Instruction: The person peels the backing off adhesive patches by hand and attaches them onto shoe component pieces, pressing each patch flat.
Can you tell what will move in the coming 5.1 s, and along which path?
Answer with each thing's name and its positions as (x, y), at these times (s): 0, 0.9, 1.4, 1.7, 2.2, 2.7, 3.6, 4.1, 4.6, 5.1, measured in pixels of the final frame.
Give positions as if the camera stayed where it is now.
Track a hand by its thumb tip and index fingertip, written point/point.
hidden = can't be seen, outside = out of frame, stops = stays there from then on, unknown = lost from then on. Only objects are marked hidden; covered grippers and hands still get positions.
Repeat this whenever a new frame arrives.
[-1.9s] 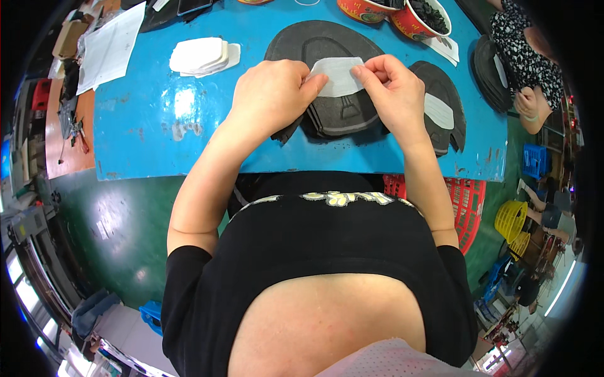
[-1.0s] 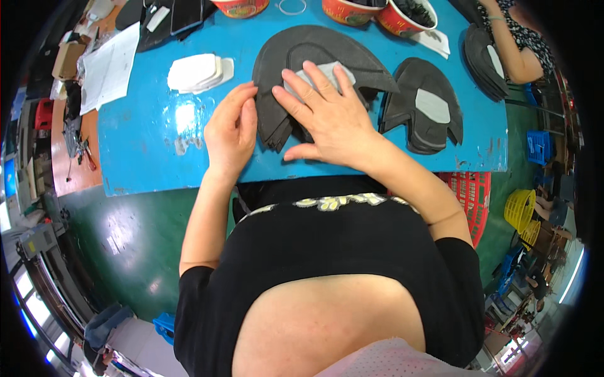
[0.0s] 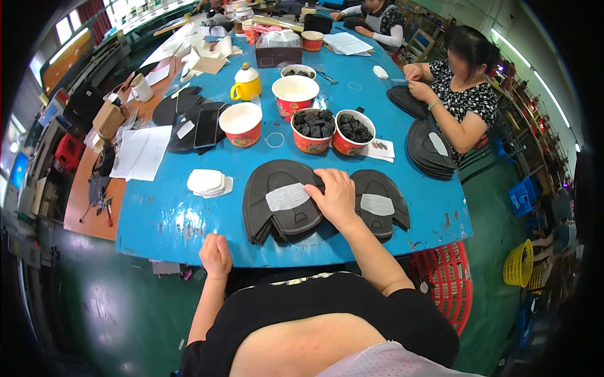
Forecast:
white adhesive patch: (288, 197) (383, 198) (372, 205) stops
black shoe upper piece: (283, 190) (376, 192) (372, 198) stops
left hand: (221, 236)/(221, 244) (231, 234)/(222, 237) (229, 251)/(229, 238) (217, 179)/(216, 177) (238, 104)/(238, 103) outside (244, 292)/(245, 286) (223, 230)/(218, 212) (211, 185)/(211, 182) (207, 177)/(205, 178)
right hand: (309, 189)/(319, 173) (406, 189)/(411, 189) (382, 234)/(388, 233) (355, 251)/(358, 245) (349, 251)/(353, 243) (342, 248)/(344, 242) (329, 248)/(333, 245) (326, 203)/(325, 193) (308, 198)/(307, 192) (308, 202)/(308, 196)

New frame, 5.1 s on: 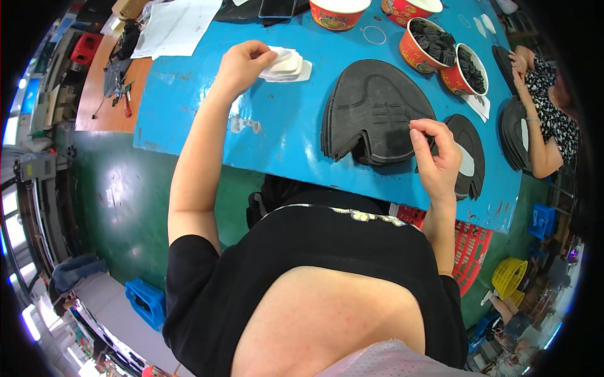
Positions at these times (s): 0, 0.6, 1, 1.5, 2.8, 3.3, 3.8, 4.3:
white adhesive patch: (279, 59) (371, 131) (389, 121) (383, 136) (377, 138) stops
left hand: (273, 55)/(268, 55) (359, 108)/(352, 100) (385, 149)/(385, 119) (381, 134)/(381, 120) (373, 127)/(376, 121) (370, 127)/(375, 122) (370, 129)/(371, 123) (368, 131)/(370, 129)
right hand: (414, 132)/(417, 125) (400, 121)/(405, 105) (402, 124)/(425, 115) (394, 125)/(406, 115) (387, 129)/(401, 122) (388, 129)/(403, 122) (382, 130)/(401, 124) (381, 132)/(395, 129)

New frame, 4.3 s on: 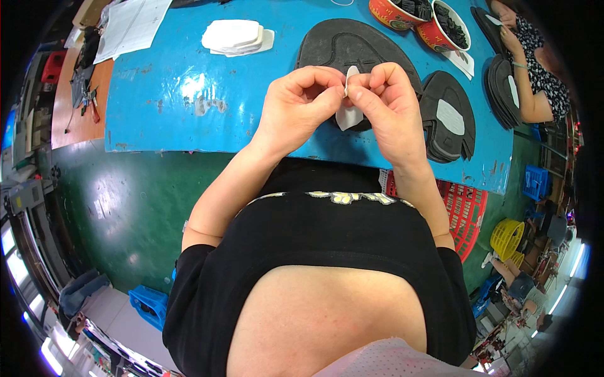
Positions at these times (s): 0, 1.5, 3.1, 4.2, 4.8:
white adhesive patch: (348, 100) (343, 89) (374, 84) (357, 69) (357, 69)
left hand: (341, 90)/(343, 88) (323, 79)/(335, 77) (354, 91)/(345, 63) (342, 128)/(345, 70) (324, 127)/(311, 73)
right hand: (356, 90)/(371, 86) (365, 90)/(374, 82) (400, 73)/(401, 73) (351, 106)/(366, 59) (384, 70)/(402, 54)

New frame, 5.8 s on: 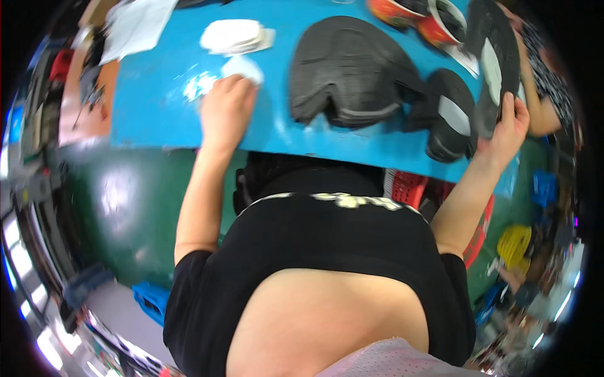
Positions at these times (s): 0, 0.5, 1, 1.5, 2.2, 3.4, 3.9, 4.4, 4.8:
white adhesive patch: (491, 72) (453, 115) stops
black shoe upper piece: (492, 58) (445, 106) stops
white adhesive patch: (242, 72) (257, 93) (347, 99) (333, 96) (344, 89) stops
left hand: (254, 91)/(249, 85) (213, 68)/(232, 64) (331, 74)/(324, 67) (290, 72)/(301, 66) (349, 99)/(348, 78) (341, 102)/(346, 82) (343, 102)/(345, 85) (334, 90)/(342, 85) (334, 90)/(341, 87)
right hand: (505, 94)/(511, 97) (476, 119)/(480, 118) (373, 112)/(382, 90) (377, 94)/(387, 82) (367, 85)/(376, 76) (360, 85)/(371, 80) (358, 91)/(372, 87) (354, 94)/(367, 86) (349, 93)/(365, 83)

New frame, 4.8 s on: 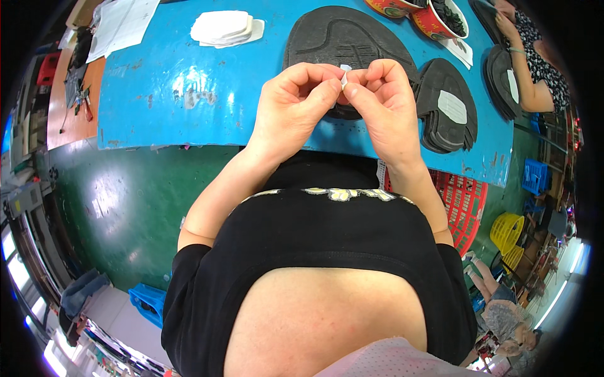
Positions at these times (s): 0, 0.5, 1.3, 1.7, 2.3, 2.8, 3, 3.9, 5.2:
white adhesive patch: (344, 77) (344, 77) (340, 86) (339, 87) (339, 81) (369, 80) (368, 71) (355, 54) (369, 56)
clear backing film: hidden hidden hidden (371, 101) (394, 110) (414, 118) (420, 121) hidden hidden
left hand: (334, 81)/(340, 77) (339, 85)/(346, 86) (327, 81)/(331, 82) (286, 68)/(302, 70) (286, 57)/(320, 58) (347, 88)/(346, 47) (347, 66)/(339, 75) (336, 51)/(321, 51) (366, 117)/(361, 55)
right hand: (350, 85)/(366, 74) (352, 90)/(367, 77) (349, 89)/(361, 76) (394, 109)/(405, 89) (386, 119)/(407, 75) (391, 84)/(387, 89) (395, 72)/(391, 74) (380, 55)/(385, 55) (402, 62)/(413, 56)

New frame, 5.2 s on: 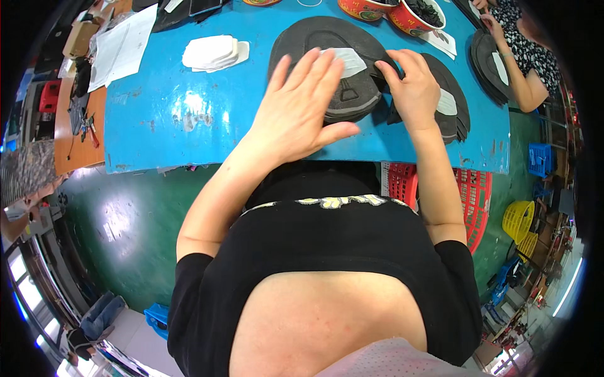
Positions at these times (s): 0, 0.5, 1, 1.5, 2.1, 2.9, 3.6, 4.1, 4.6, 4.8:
white adhesive patch: (345, 62) (407, 72) (438, 96) stops
black shoe upper piece: (328, 56) (400, 61) (434, 88) stops
white adhesive patch: (209, 51) (209, 51) (209, 51) (210, 50) (225, 43) (323, 111) (343, 95) (336, 94) (326, 90) (323, 90)
left hand: (351, 122)/(338, 63) (317, 122)/(303, 64) (216, 64)/(202, 47) (215, 56)/(216, 52) (218, 41)/(217, 35) (322, 93)/(319, 85) (346, 110)/(347, 87) (336, 108)/(338, 87) (324, 104)/(329, 85) (324, 103)/(328, 84)
right hand: (382, 63)/(391, 55) (472, 86)/(471, 81) (479, 87)/(485, 81) outside (293, 25)/(295, 10) (351, 81)/(358, 68) (360, 92)/(369, 79) (347, 98)/(364, 83) (336, 95)/(354, 88) (335, 94)/(356, 93)

